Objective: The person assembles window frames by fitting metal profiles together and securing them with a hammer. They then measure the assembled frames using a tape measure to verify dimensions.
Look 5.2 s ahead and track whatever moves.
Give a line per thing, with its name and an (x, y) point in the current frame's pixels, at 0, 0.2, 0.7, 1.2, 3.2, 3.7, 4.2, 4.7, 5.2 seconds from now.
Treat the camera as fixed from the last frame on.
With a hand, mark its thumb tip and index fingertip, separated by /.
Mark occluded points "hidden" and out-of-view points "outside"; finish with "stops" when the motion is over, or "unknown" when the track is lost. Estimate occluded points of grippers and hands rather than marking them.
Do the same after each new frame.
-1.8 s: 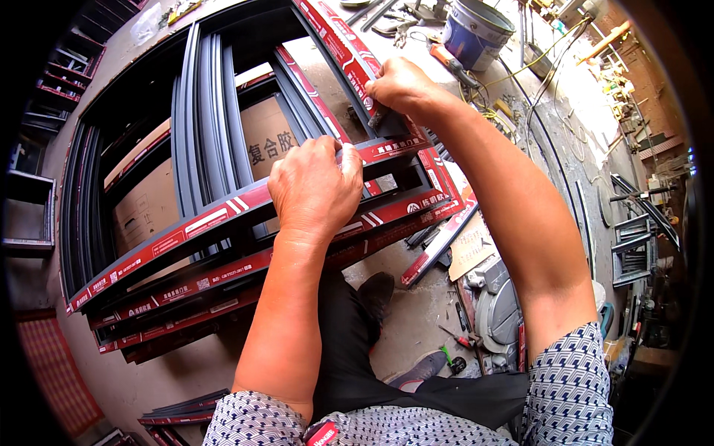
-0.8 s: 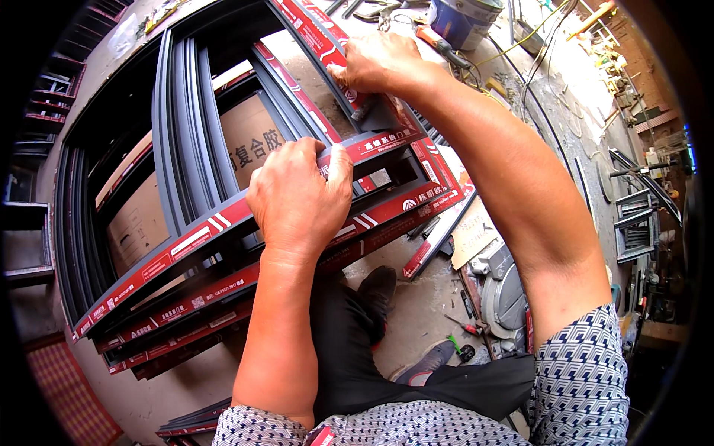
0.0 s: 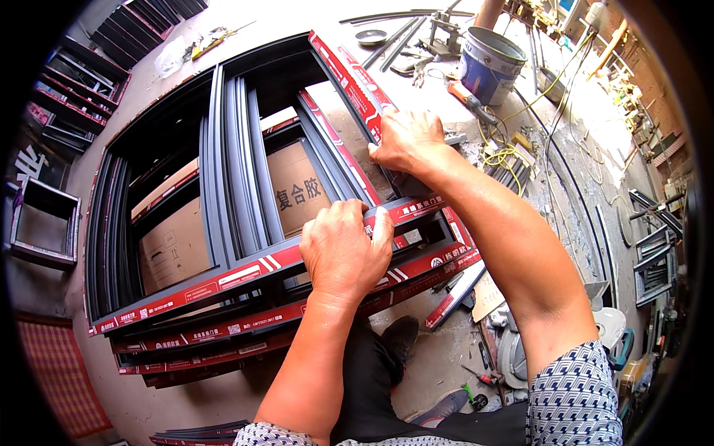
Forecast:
short metal profile with red film: (363, 98) (357, 92) (363, 98) (363, 98) (367, 106) (367, 107) (367, 108) (361, 104) (440, 103)
right hand: (373, 146)/(395, 125) (377, 133)/(395, 127) (379, 117)/(393, 132) (381, 117)/(393, 129) (376, 113)/(392, 122) (376, 112)/(392, 122) (376, 112)/(392, 120) (378, 116)/(389, 127) (470, 135)/(463, 150)

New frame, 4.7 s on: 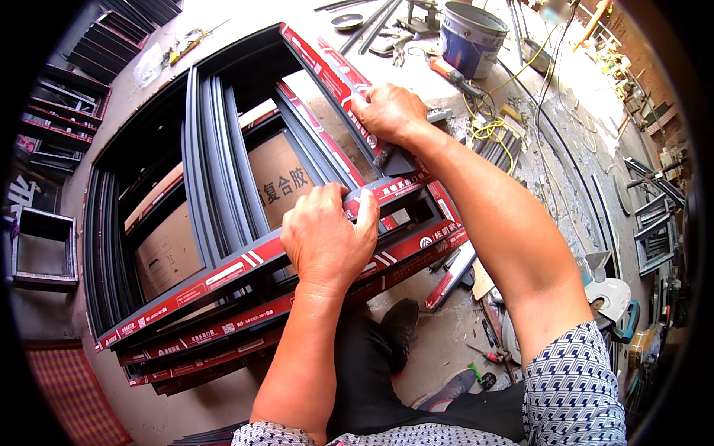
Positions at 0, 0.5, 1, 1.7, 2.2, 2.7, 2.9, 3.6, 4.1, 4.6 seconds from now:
short metal profile with red film: (338, 87) (420, 78) (519, 243) (501, 263) stops
black tape measure with green blade: (488, 380) (488, 380) (488, 380) (488, 380) (484, 376) (476, 375) (477, 372) (470, 366) (441, 371) (463, 366)
left hand: (368, 196)/(339, 196) (365, 190)/(342, 193) (355, 179)/(323, 182) (319, 156)/(285, 149) (312, 149)/(281, 141) (338, 148)/(300, 146) (351, 156)/(302, 155) (384, 158)/(326, 148) (386, 171)/(342, 151) (513, 251)/(495, 235)
right hand: (353, 96)/(367, 107) (450, 107)/(445, 123) (514, 273)/(509, 286) (466, 310)/(466, 311) (474, 387)/(488, 377) (470, 383)/(482, 367) (469, 379)/(483, 366) (460, 371)/(479, 360) (432, 374)/(446, 368) (454, 362)/(463, 361)

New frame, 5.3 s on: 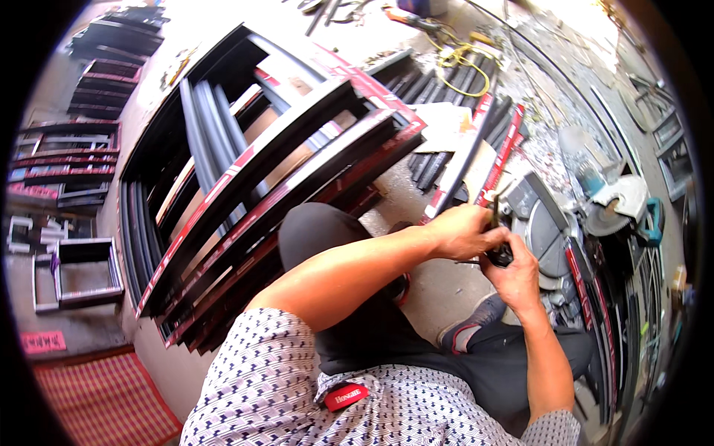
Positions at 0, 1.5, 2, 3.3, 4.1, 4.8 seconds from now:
long dark metal profiles with red film: (464, 159) (465, 153) (461, 155) (453, 145) (402, 59) (326, 68)
black tape measure with green blade: (500, 254) (481, 272) (477, 276) (498, 263) (499, 275) (487, 283)
left hand: (504, 234)/(480, 237) (458, 243)/(440, 234) (441, 228)/(424, 220) (436, 200)/(426, 202) (360, 105)/(335, 92) (262, 130)/(259, 128)
right hand: (484, 256)/(497, 238) (480, 255)/(477, 253) (474, 259)/(474, 256) (481, 263)/(480, 263) (501, 252)/(500, 247) (487, 265)/(490, 262)

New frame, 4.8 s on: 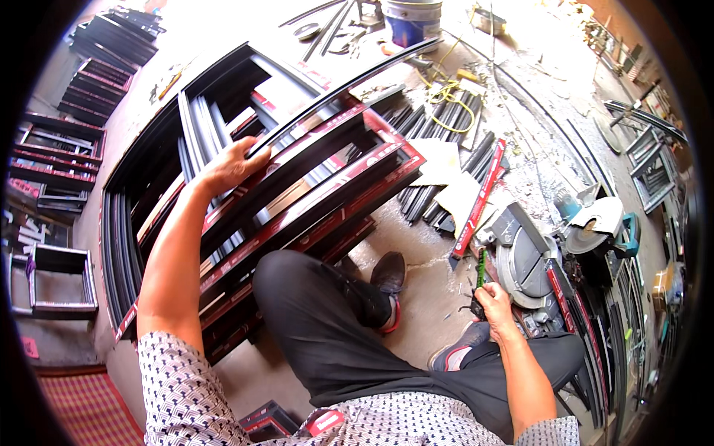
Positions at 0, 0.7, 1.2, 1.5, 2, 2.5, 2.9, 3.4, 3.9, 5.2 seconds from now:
long dark metal profiles with red film: (326, 97) (336, 96) (322, 107) (320, 109) (314, 112) (317, 116) (318, 116) (338, 102) (333, 101) (316, 112)
right hand: (477, 289)/(478, 286) (469, 297)/(471, 293) (472, 297)/(473, 294) (472, 298)/(474, 295) (472, 299)/(473, 296) (471, 300)/(473, 297) stops

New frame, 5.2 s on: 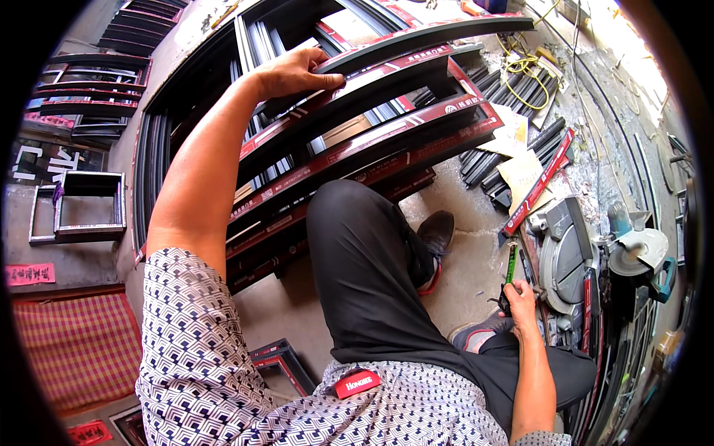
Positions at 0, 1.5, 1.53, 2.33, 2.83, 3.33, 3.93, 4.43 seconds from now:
long dark metal profiles with red film: (393, 47) (398, 43) (401, 41) (417, 36) (369, 54) stops
black tape measure with green blade: (507, 301) (503, 301) (504, 302) (502, 295) (502, 296) (503, 312) (523, 283) (572, 216)
left hand: (346, 82)/(332, 71) (350, 76)/(330, 75) (351, 75)/(332, 75) (353, 59)/(330, 38) (516, 268)/(504, 245) (516, 275)/(506, 271) (460, 202)/(469, 212) (501, 100)/(499, 101)
right hand: (506, 286)/(507, 283) (500, 289)/(503, 285) (501, 289)/(504, 286) (499, 283)/(502, 278) (505, 275)/(504, 269) (514, 300)/(506, 279) (514, 264)/(508, 243) (557, 189)/(551, 187)

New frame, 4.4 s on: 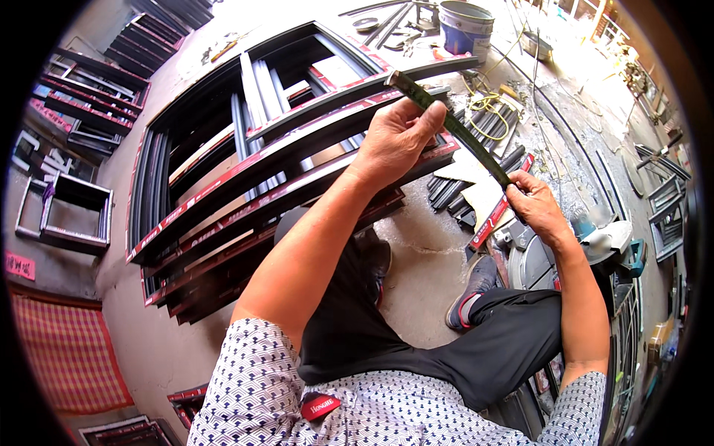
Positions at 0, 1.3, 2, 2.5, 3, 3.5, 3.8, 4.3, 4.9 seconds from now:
long dark metal profiles with red film: (355, 93) (377, 82) (363, 87) (362, 90) (378, 91) (398, 101) stops
black tape measure with green blade: (518, 198) (510, 173) (513, 178) (514, 179) (511, 177) stops
left hand: (444, 113)/(445, 117) (364, 97)/(338, 86) (368, 97)/(348, 86) (364, 101)/(351, 88) (363, 108)/(349, 96) (365, 124)/(354, 102) (361, 127)/(356, 97) (353, 127)/(355, 87) (353, 122)/(352, 89)
right hand: (507, 187)/(502, 188) (501, 160)/(498, 162) (507, 164)/(503, 163) (509, 163)/(505, 164) (504, 165)/(501, 164) (498, 164)/(494, 166) stops

